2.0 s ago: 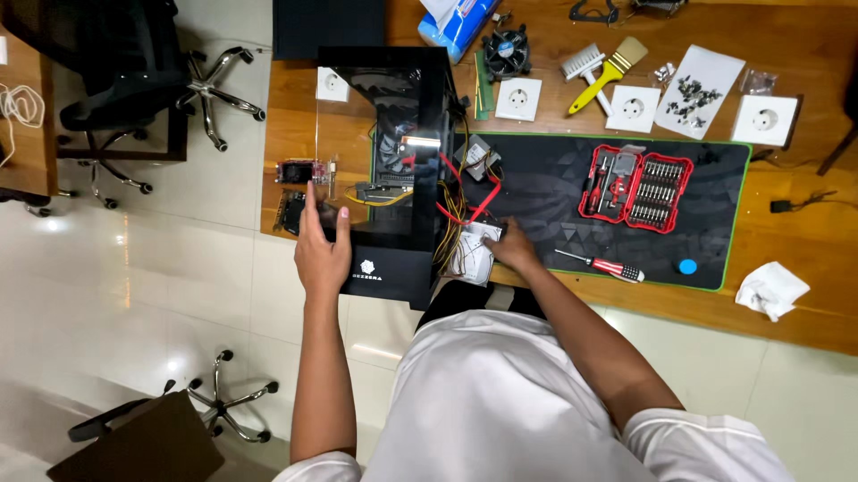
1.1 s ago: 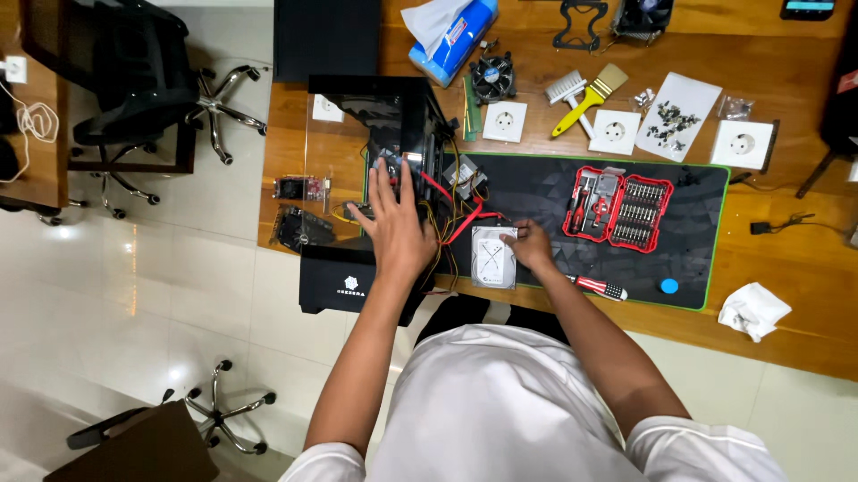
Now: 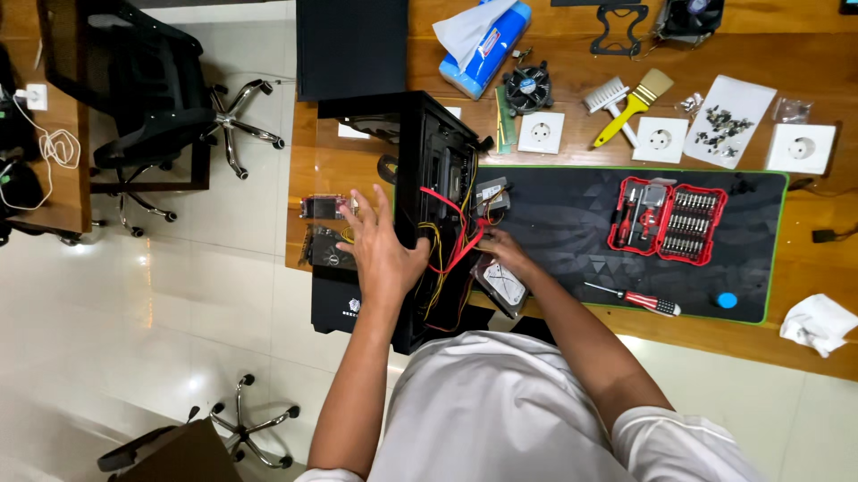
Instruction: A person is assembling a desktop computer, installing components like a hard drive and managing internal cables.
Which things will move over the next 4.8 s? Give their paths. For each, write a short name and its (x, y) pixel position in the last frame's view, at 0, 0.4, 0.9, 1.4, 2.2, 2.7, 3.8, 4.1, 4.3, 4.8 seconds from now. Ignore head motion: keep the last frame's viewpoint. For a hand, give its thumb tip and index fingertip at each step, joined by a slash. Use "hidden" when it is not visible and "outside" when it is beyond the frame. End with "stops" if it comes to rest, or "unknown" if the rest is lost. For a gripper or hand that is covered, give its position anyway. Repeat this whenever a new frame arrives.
black computer case with glass panel: (391, 221) (386, 219) (402, 227) (447, 246) (499, 273) (479, 280) (493, 279) stops
3.5-inch hard drive: (500, 284) (492, 278) (488, 283) (549, 295) (625, 327) (596, 340) (605, 326) (602, 317) (604, 317) (603, 298)
small silver drive: (492, 195) (488, 201) (492, 202) (548, 220) (618, 234) (606, 247) (614, 251) (614, 243) (617, 245) (604, 230)
left hand: (421, 247)/(378, 188) (414, 249)/(371, 188) (415, 257)/(395, 191) (458, 274)/(437, 203) (476, 297)/(447, 230) (434, 296)/(411, 234) (470, 302)/(443, 233) (481, 300)/(455, 233) (486, 298)/(463, 234) (494, 296)/(472, 235)
right hand: (477, 245)/(477, 233) (466, 233)/(469, 240) (464, 230)/(461, 235) (523, 232)/(519, 240) (585, 252)/(584, 263) (573, 262)/(578, 271) (579, 253)/(587, 249) (584, 251)/(583, 266) (594, 243)/(589, 261) (589, 237)/(586, 247)

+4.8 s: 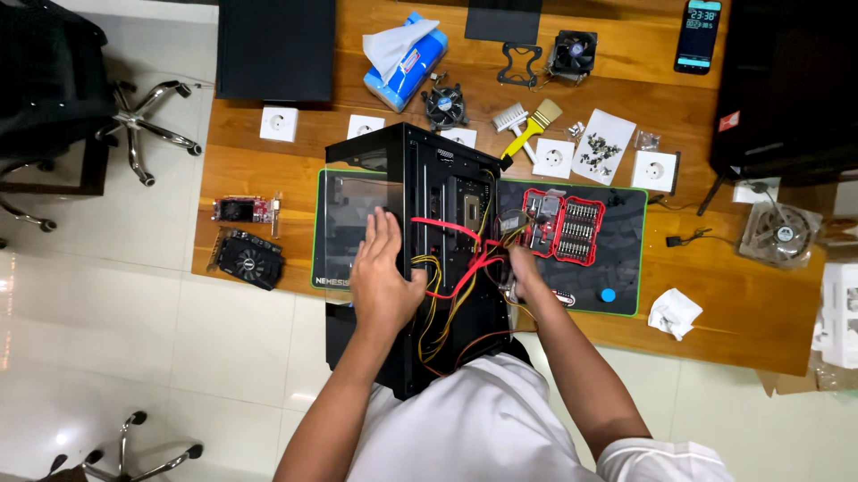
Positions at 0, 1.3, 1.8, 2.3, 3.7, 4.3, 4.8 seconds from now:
black computer case with glass panel: (416, 260) (401, 253) (400, 254) (403, 252) (412, 251) (400, 263) (394, 253)
3.5-inch hard drive: (513, 288) hidden hidden hidden (515, 258) hidden hidden
small silver drive: (513, 228) (495, 213) (495, 213) (495, 213) (495, 213) hidden hidden
yellow and black power cable with black plug: (505, 162) (505, 162) (504, 161) (589, 172) (627, 182) hidden hidden
left hand: (413, 276)/(393, 216) (408, 267)/(394, 211) (410, 267)/(396, 210) (412, 265)/(399, 210) (427, 264)/(412, 207) (441, 294)/(425, 220) (392, 282)/(389, 242)
right hand: (504, 240)/(502, 250) (563, 190)/(567, 179) (499, 176)/(502, 173) (594, 179)/(594, 183) (624, 173)/(639, 171) (445, 259)/(451, 220) (466, 257)/(464, 240)

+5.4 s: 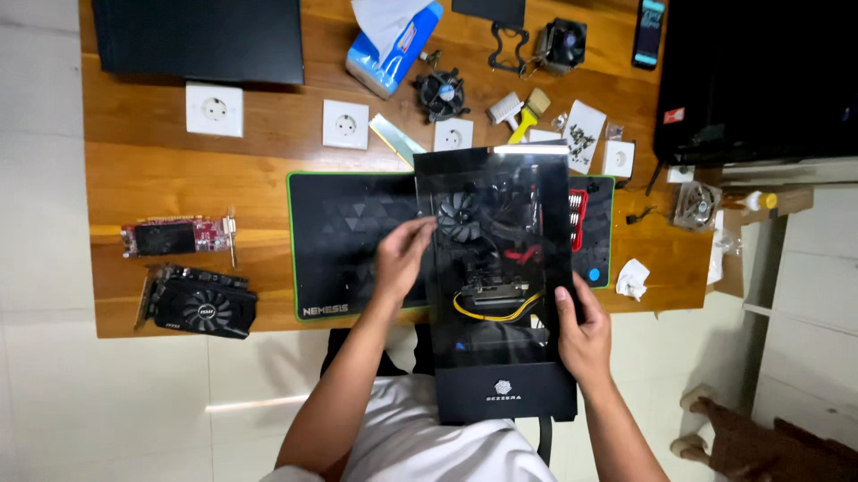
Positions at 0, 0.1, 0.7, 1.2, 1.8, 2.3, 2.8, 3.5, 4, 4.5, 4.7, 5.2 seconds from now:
black computer case with glass panel: (496, 281) (500, 282) (518, 278) (515, 276) (515, 275) (514, 276) (509, 282) (511, 281) (517, 275) (531, 282) (532, 287) (524, 282)
thin black fan cable: (432, 225) (437, 220) (431, 230) (383, 212) (431, 229) (460, 224) (463, 226) (466, 230) hidden hidden hidden hidden
left hand: (430, 227)/(432, 220) (438, 220)/(440, 210) (433, 244)/(437, 227) (376, 210)/(378, 205) (458, 212)/(458, 206) (511, 179)/(507, 179) (520, 183)/(506, 193) (526, 180)/(518, 188) (483, 202)/(488, 179) (529, 268)/(501, 216) (530, 266)/(493, 218) (526, 263)/(490, 217)
right hand: (561, 289)/(565, 267) (565, 287)/(565, 264) (584, 285)/(582, 265) (581, 281)/(580, 263) (580, 281)/(581, 262) (579, 282)/(578, 262) (599, 238)/(592, 228) (549, 174)/(548, 172) (554, 174)/(552, 180) (542, 171)/(538, 180) (543, 175)/(542, 187) (558, 185)/(552, 190)

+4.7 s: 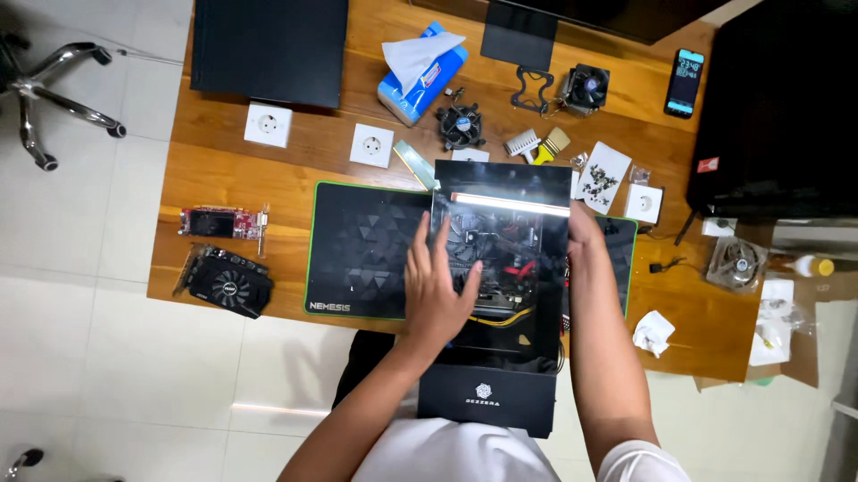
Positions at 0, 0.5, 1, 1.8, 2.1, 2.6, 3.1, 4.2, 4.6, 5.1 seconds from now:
thin black fan cable: hidden hidden hidden hidden (452, 230) (376, 246) (373, 220) hidden hidden hidden
left hand: (478, 264)/(448, 216) (473, 261)/(447, 215) (472, 259)/(447, 213) (496, 222)/(489, 229) (460, 232)/(457, 222) (372, 241)/(357, 234) (364, 226)/(364, 214) (528, 203)/(525, 211) stops
right hand: (533, 197)/(536, 210) (555, 212)/(552, 217) (558, 198)/(558, 212) (555, 221)/(555, 218) (550, 220)/(554, 216) (551, 223)/(555, 217) (549, 225)/(551, 218) (554, 200)/(555, 204) (553, 200)/(553, 205) (559, 205)/(558, 209)

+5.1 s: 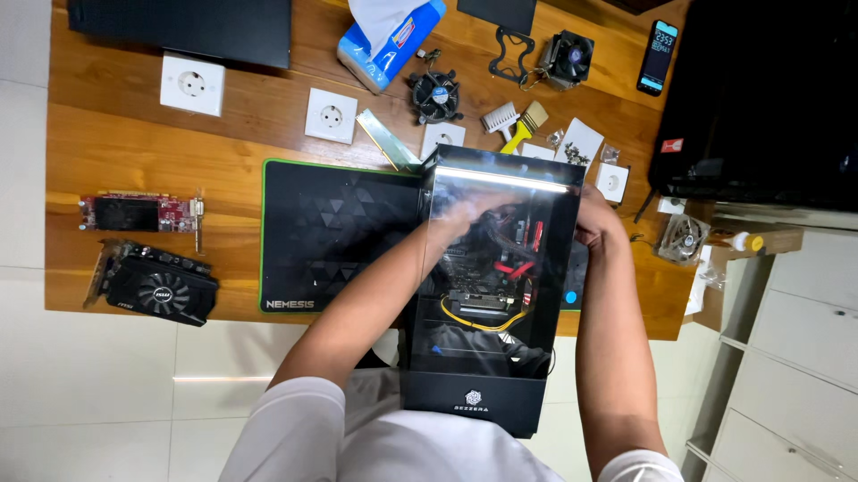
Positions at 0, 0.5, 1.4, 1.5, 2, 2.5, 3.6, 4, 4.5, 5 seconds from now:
black computer case with glass panel: (491, 288) (491, 288) (491, 288) (491, 288) (491, 288) (488, 284) (504, 287) (498, 287) (513, 292) (508, 289)
left hand: (520, 194)/(508, 202) (509, 203)/(508, 202) (514, 189)/(490, 193) (513, 189)/(484, 194) (490, 222)/(495, 198) (511, 196)/(493, 195) (507, 223)/(524, 185) (508, 216)/(518, 182) (450, 228)/(455, 209) (456, 251)/(449, 237)
right hand: (550, 194)/(547, 198) (551, 194)/(552, 204) (541, 185)/(539, 196) (541, 181)/(539, 192) (536, 182)/(532, 189) (546, 172)/(538, 181) (561, 183)/(552, 181) (555, 179)/(540, 186) (557, 184)/(546, 187) (548, 182)/(538, 182)

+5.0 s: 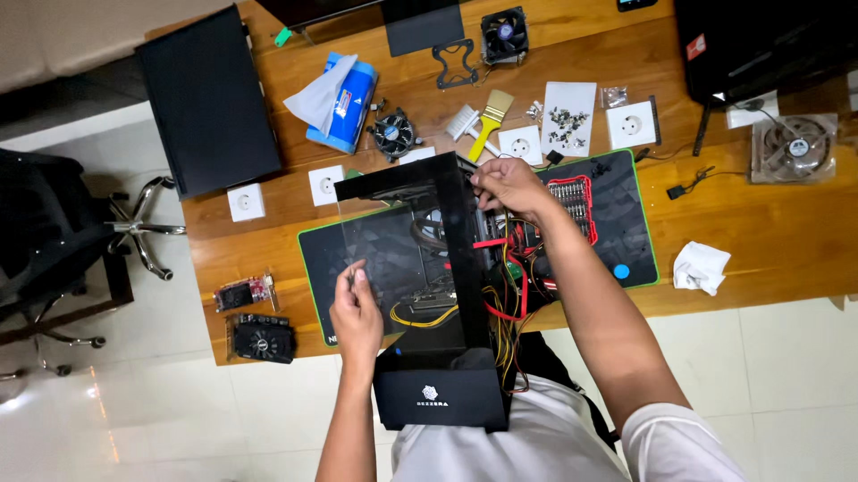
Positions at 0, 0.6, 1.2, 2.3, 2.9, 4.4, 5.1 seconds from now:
black computer case with glass panel: (426, 295) (414, 300) (378, 305) (382, 296) (378, 294) (345, 316) (360, 301)
3.5-inch hard drive: hidden hidden hidden (451, 291) hidden (462, 290) (481, 320)
thin black fan cable: (473, 174) (456, 181) (403, 197) (340, 220) (362, 186) (384, 197) (384, 197)
left hand: (360, 276)/(365, 265) (325, 282)/(341, 276) (283, 284)/(301, 275) (301, 277)/(314, 272) (287, 283)/(298, 276) (361, 349)/(366, 341) (466, 425)/(450, 370)
right hand: (473, 180)/(473, 181) (454, 182)/(452, 186) (403, 198)/(407, 190) (341, 227)/(349, 216) (382, 183)/(371, 192) (487, 293)/(473, 246) (494, 308)/(482, 286)

